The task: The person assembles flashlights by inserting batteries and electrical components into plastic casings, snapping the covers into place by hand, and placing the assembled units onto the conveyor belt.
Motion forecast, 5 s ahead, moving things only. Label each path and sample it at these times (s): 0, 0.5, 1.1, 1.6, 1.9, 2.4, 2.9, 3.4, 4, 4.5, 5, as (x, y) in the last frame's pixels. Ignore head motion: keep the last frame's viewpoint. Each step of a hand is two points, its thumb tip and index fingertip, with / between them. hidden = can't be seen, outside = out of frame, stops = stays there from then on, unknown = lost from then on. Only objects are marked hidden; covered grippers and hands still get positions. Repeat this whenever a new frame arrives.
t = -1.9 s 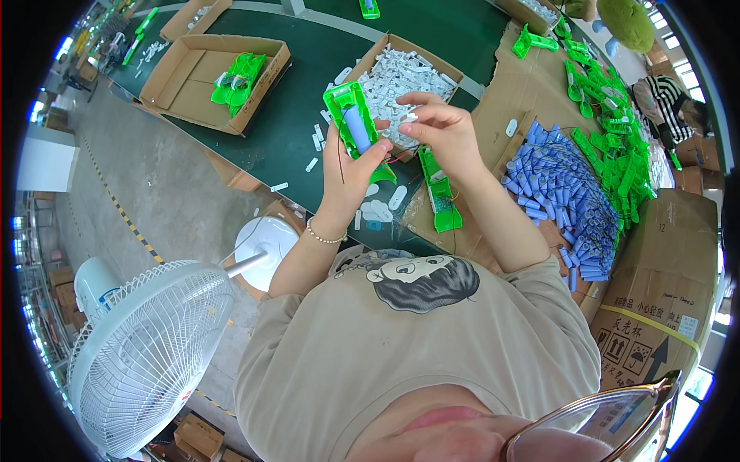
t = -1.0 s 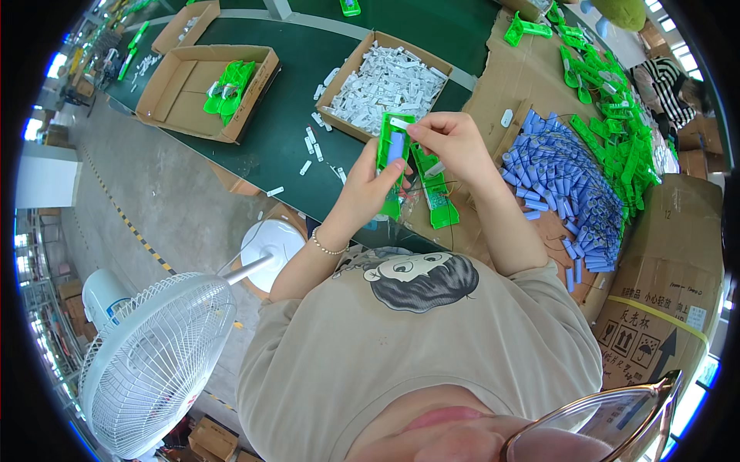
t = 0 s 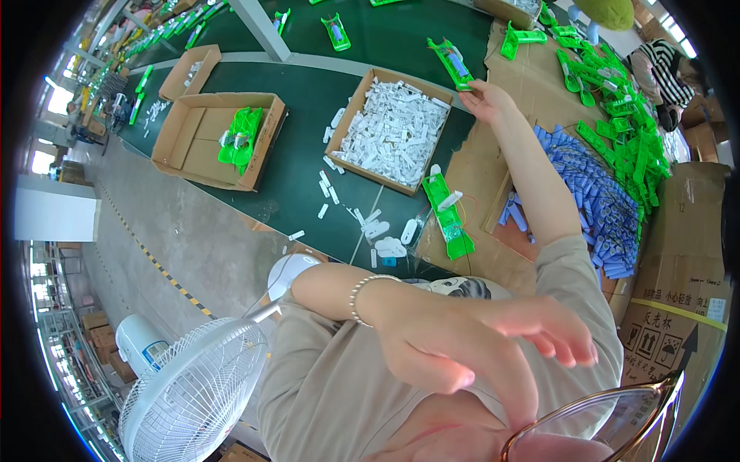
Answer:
green flashlight casing: (452, 64) (478, 71) stops
green flashlight casing: (447, 216) (447, 216) (454, 194) (416, 189) (385, 178) (440, 206) (449, 211) (452, 216) (455, 236) (448, 199) (433, 189)
white wired light module: (450, 201) (450, 201) (464, 185) (460, 196) (519, 178) (458, 180) (467, 183) (458, 181) (458, 201) hidden hidden
left hand: (472, 389)/(509, 426) (488, 405)/(497, 435) (460, 274)/(468, 233) (413, 189)/(416, 159) (377, 176)/(364, 147) (427, 188)/(450, 179) (443, 198)/(459, 184) (455, 212)/(428, 157) (450, 234)/(452, 210) (451, 227)/(445, 178) (435, 210)/(432, 176)
right hand: (469, 81)/(467, 81) (481, 101)/(486, 97) (453, 215)/(468, 166) (470, 209)/(476, 188) (512, 186)/(509, 177) (467, 189)/(471, 183) (483, 182)/(483, 176) (463, 202)/(458, 170) (477, 203)/(458, 177) (464, 191)/(463, 167) (439, 229)/(448, 226)

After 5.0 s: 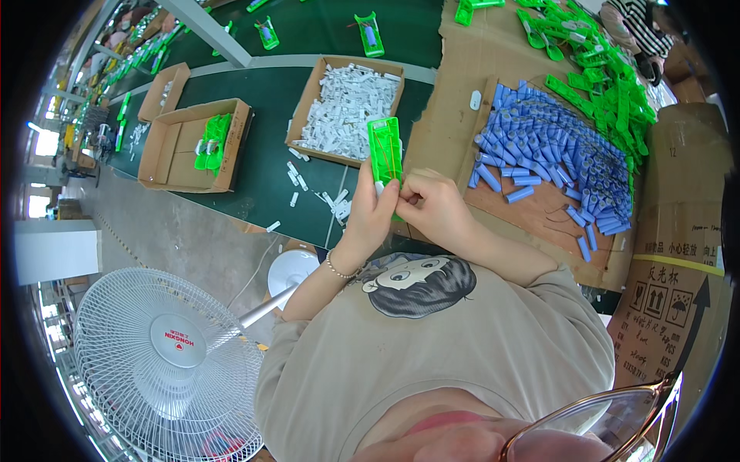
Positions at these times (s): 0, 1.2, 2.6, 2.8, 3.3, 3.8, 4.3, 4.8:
green flashlight casing: (386, 162) (384, 175) (297, 204) (301, 187) (316, 181) (342, 176) (333, 175) (365, 187)
blue cylindrical battery: hidden (397, 175) (305, 197) (309, 184) (328, 180) (355, 177) (342, 173) (371, 175)
small white plastic clip: hidden hidden (336, 143) (359, 177) (378, 180) (374, 178) (371, 176) (380, 143)
left hand: (392, 182)/(385, 149) (394, 199)/(391, 165) (325, 202)/(315, 187) (348, 195)/(323, 169) (369, 193)/(345, 167) (373, 188)/(356, 168) (369, 184)/(353, 167) (386, 191)/(378, 173)
right hand: (400, 201)/(409, 196) (397, 170)/(404, 158) (350, 145)/(344, 136) (372, 177)/(369, 169) (381, 180)/(379, 171) (384, 184)/(376, 173) (385, 173)/(389, 167) (394, 149)/(397, 154)

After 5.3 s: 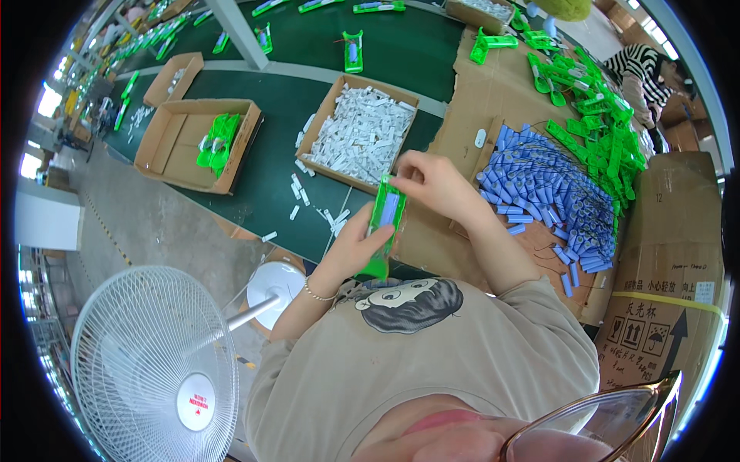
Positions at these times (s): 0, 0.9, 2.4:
green flashlight casing: (383, 225) (423, 57) (423, 57)
left hand: (392, 228)/(395, 212) (334, 230)/(339, 208) (498, 200)/(489, 161)
right hand: (403, 178)/(405, 172) (524, 91)/(525, 95) (551, 165)/(566, 132)

